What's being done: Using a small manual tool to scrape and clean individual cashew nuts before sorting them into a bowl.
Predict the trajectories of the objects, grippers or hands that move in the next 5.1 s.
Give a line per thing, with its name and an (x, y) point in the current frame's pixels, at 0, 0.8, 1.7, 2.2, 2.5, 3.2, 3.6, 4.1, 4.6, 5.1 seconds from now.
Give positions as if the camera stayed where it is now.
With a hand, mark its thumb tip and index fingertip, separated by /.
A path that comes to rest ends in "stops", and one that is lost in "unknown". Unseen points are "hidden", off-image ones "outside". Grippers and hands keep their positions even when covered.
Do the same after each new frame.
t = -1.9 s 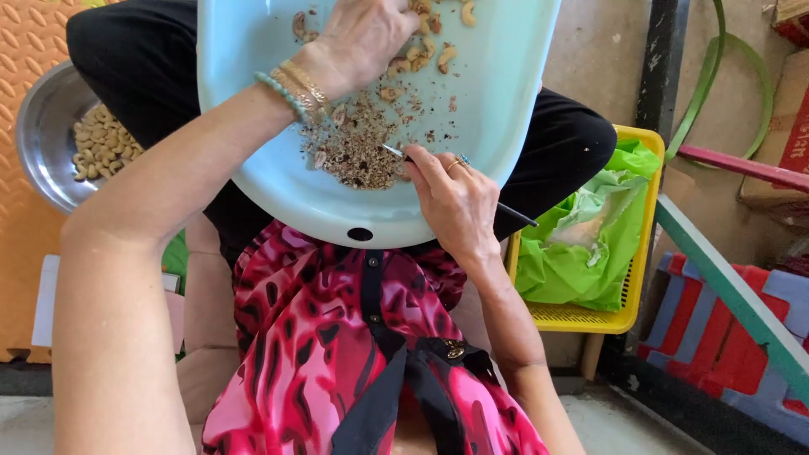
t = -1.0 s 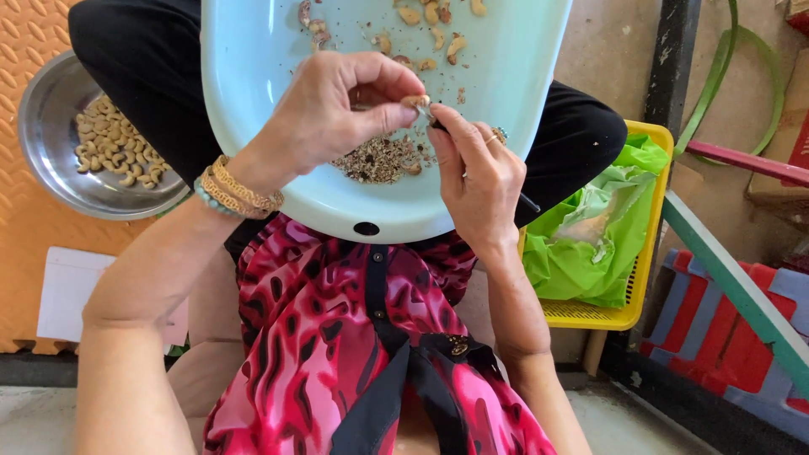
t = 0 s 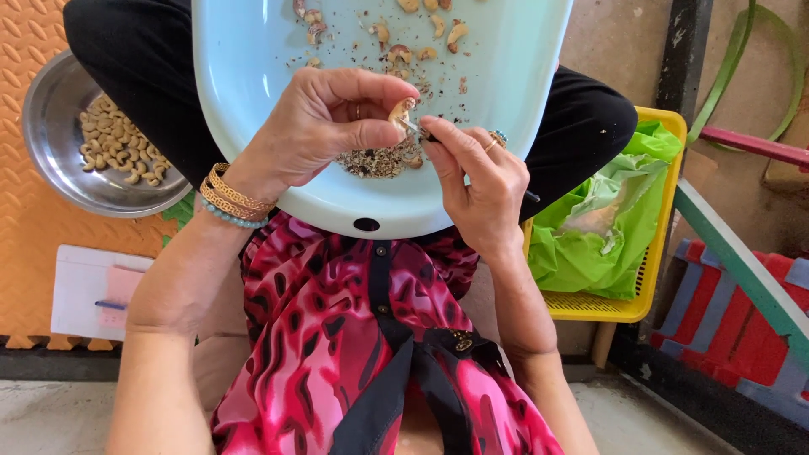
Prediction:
small black-handled scraping knife: (422, 133) (415, 138) (409, 133) (410, 135) (409, 132) (402, 141) (400, 136) (401, 140) (400, 132) (403, 141)
cashew nut: (401, 114) (393, 123) (389, 126) (387, 122) (384, 119) (382, 126) stops
left hand: (400, 137)/(414, 95) (393, 147)/(404, 109) (391, 149)/(386, 116) (395, 145)/(383, 113) (393, 140)/(380, 112) (396, 154)/(378, 119) (396, 155)/(378, 123) (398, 156)/(378, 126) (400, 156)/(381, 129) (396, 153)/(377, 124)
right hand: (430, 142)/(428, 121) (425, 144)/(425, 127) (418, 139)/(420, 125) (420, 131)/(417, 120) (423, 130)/(419, 118) (410, 151)/(414, 133) (412, 145)/(414, 130) (410, 148)/(412, 130) (411, 141)/(414, 125) (411, 151)/(415, 130)

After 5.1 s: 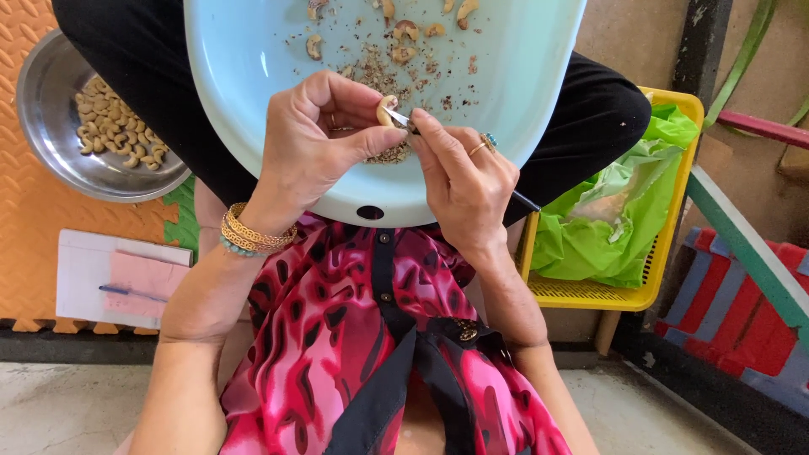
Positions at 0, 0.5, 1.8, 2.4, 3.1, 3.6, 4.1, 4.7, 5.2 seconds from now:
small black-handled scraping knife: (408, 124) (403, 116) (406, 114) (411, 90) (400, 120) (398, 114) (416, 100) (409, 121) (403, 103)
left hand: (402, 137)/(381, 106) (401, 136)/(379, 105) (392, 132)/(377, 102) (396, 145)/(381, 114) (393, 134)/(367, 106) (391, 128)/(371, 107) (393, 135)/(382, 111) (385, 127)/(380, 100) (392, 142)/(391, 119)
right hand: (417, 135)/(422, 113) (414, 127)/(419, 112) (414, 126)/(421, 106) (416, 109)/(422, 87) (408, 132)/(412, 110) (403, 122)/(413, 106) (424, 116)/(429, 92) (414, 133)/(422, 111) (410, 122)/(417, 96)

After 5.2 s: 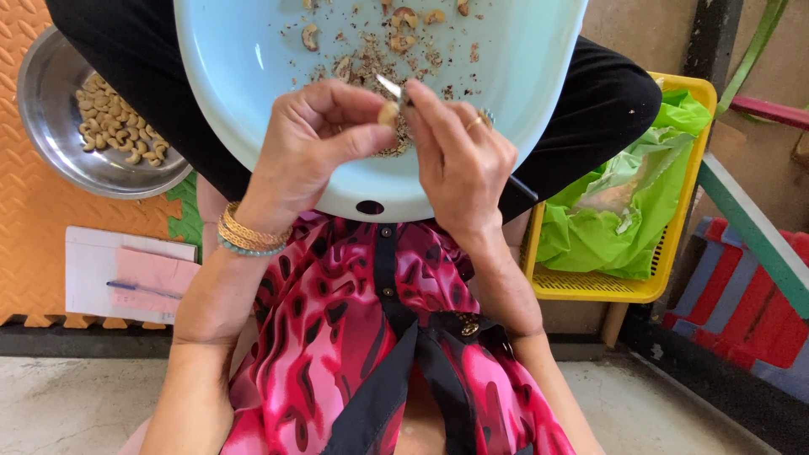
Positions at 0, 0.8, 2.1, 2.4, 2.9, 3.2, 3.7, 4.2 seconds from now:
small black-handled scraping knife: (401, 94) (402, 124) (402, 118) (403, 120) (410, 112) (413, 119) (400, 120) (399, 114)
left hand: (390, 135)/(388, 110) (383, 127)/(380, 94) (389, 120)/(375, 97) (392, 124)/(375, 98) (384, 122)/(377, 99) (373, 115)/(381, 94) (388, 115)/(384, 100) (385, 111)/(382, 103)
right hand: (409, 113)/(415, 86) (412, 133)/(414, 113) (412, 129)/(415, 107) (411, 129)/(415, 109) (414, 125)/(425, 107) (420, 128)/(424, 108) (411, 129)/(414, 110) (412, 125)/(414, 111)

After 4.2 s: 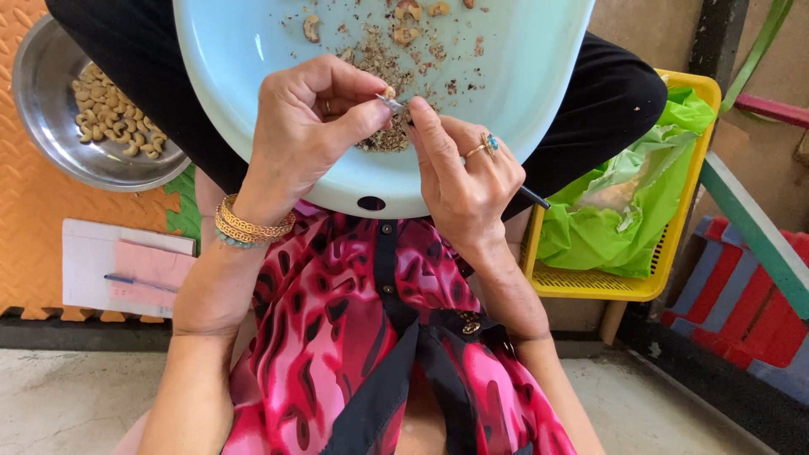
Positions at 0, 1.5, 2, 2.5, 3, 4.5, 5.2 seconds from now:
small black-handled scraping knife: (403, 109) (423, 110) (419, 91) (433, 99) (423, 100) (414, 94) (420, 78)
cashew nut: (387, 97) (390, 102) (395, 122) outside hidden hidden hidden
cashew nut: hidden hidden hidden hidden hidden (343, 66) (381, 94)
left hand: (389, 105)/(386, 97) (394, 120)/(399, 95) (392, 134)/(403, 119) outside outside (356, 101)/(353, 37) (372, 103)/(376, 74)
right hand: (417, 120)/(419, 105) (431, 118)/(436, 97) (428, 103)/(429, 80) (437, 106)/(440, 90) (429, 106)/(431, 92) (413, 100)/(404, 76) (413, 89)/(419, 71)

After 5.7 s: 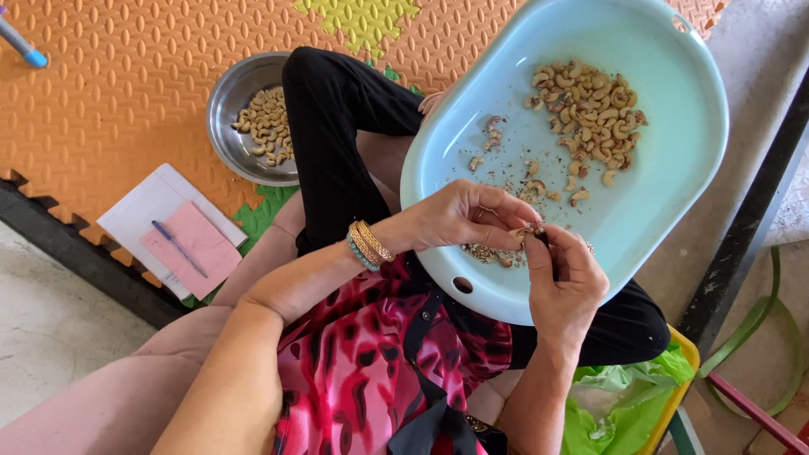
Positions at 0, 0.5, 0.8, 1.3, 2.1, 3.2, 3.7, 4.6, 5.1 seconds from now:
small black-handled scraping knife: (538, 234) (535, 233) (539, 237) (532, 242) (527, 242) (531, 247) (526, 251) (526, 246) (526, 242)
cashew nut: (520, 235) (515, 233) (520, 230) (514, 219) (510, 220) (508, 229) (505, 225) (518, 220) (518, 218)
left hand: (517, 249)/(536, 216) (511, 250)/(530, 219) (511, 238)/(525, 218) (505, 223)/(521, 205) (501, 220)/(514, 207) (499, 248)/(518, 215) (501, 247)/(517, 212) (514, 242)/(522, 209) (514, 238)/(523, 208)
right hand: (532, 236)/(539, 228) (532, 233)/(537, 225) (538, 237)/(533, 226) (536, 246)/(532, 234) (532, 248)/(533, 238) (536, 251)/(529, 242) (533, 254)/(527, 245) (528, 253)/(530, 243) (527, 250)/(528, 238)

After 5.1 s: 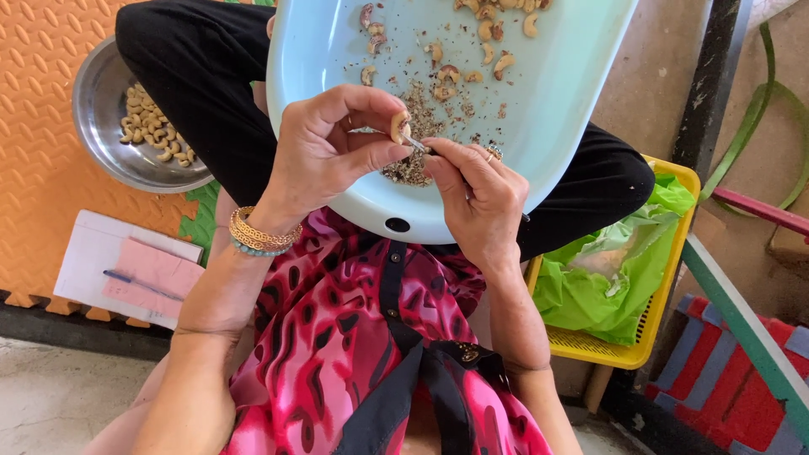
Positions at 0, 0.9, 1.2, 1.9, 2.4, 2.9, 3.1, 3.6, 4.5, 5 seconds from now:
small black-handled scraping knife: (426, 149) (421, 150) (422, 146) (431, 144) (426, 140) (453, 117) (448, 146) (430, 154) (425, 156) (429, 149)
cashew nut: (399, 126) (395, 137) (395, 132) (401, 126) (404, 126) (409, 140) (409, 136) (406, 131) (400, 142) (411, 138)
left hand: (407, 152)/(399, 112) (396, 158)/(403, 121) (397, 152)/(403, 117) (408, 149)/(404, 107) (414, 150)/(407, 114) (413, 162)/(414, 130) (404, 161)/(416, 121) (411, 158)/(408, 117) (399, 160)/(406, 130) (405, 156)/(414, 123)
right hand: (431, 158)/(428, 143) (426, 155)/(428, 144) (427, 154)/(431, 138) (436, 148)/(433, 138) (430, 148)/(435, 133) (452, 126)/(461, 112) (453, 150)/(446, 139) (436, 161)/(437, 148) (430, 160)/(434, 147) (435, 152)/(434, 142)

